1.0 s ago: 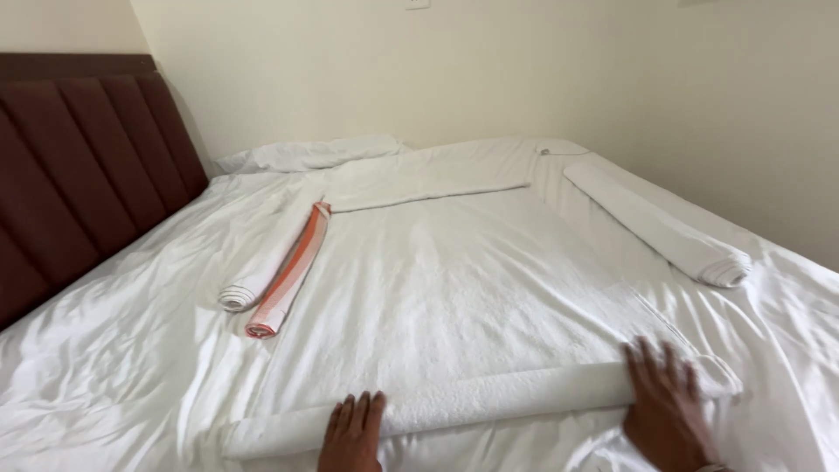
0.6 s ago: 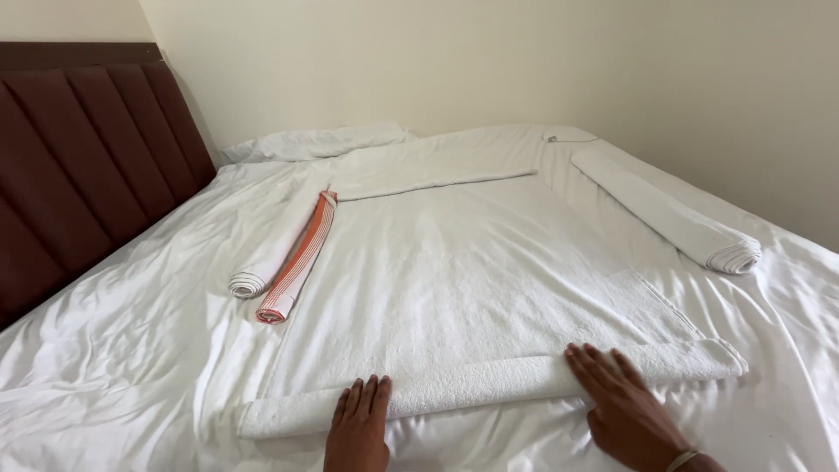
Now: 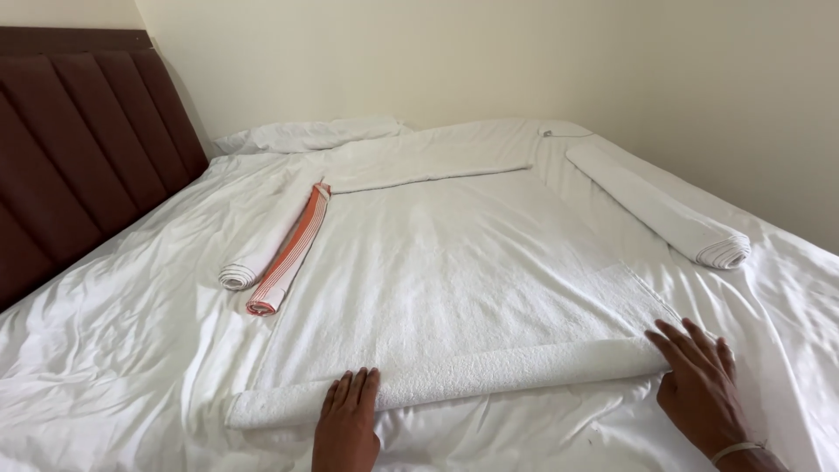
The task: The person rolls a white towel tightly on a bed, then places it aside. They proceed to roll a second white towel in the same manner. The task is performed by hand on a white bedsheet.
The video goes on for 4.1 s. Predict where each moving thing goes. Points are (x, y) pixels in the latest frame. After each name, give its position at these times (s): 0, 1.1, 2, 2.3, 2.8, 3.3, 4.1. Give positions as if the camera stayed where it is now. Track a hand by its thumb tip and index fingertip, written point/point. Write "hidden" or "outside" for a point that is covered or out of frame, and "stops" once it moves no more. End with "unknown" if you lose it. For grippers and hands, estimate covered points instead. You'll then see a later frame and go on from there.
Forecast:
partly rolled white towel: (465, 299) (465, 295) (464, 312) (469, 317) (467, 307) stops
left hand: (356, 422)/(373, 368) (344, 412)/(358, 364) (327, 442)/(341, 400) (320, 432)/(302, 412) (266, 416)/(227, 389) (250, 408)/(235, 400) (231, 386)/(219, 401)
right hand: (670, 377)/(656, 326) (662, 371)/(640, 337) (690, 393)/(656, 373) (677, 390)/(662, 374) (689, 361)/(705, 349) (704, 357)/(716, 343) (713, 337)/(730, 342)

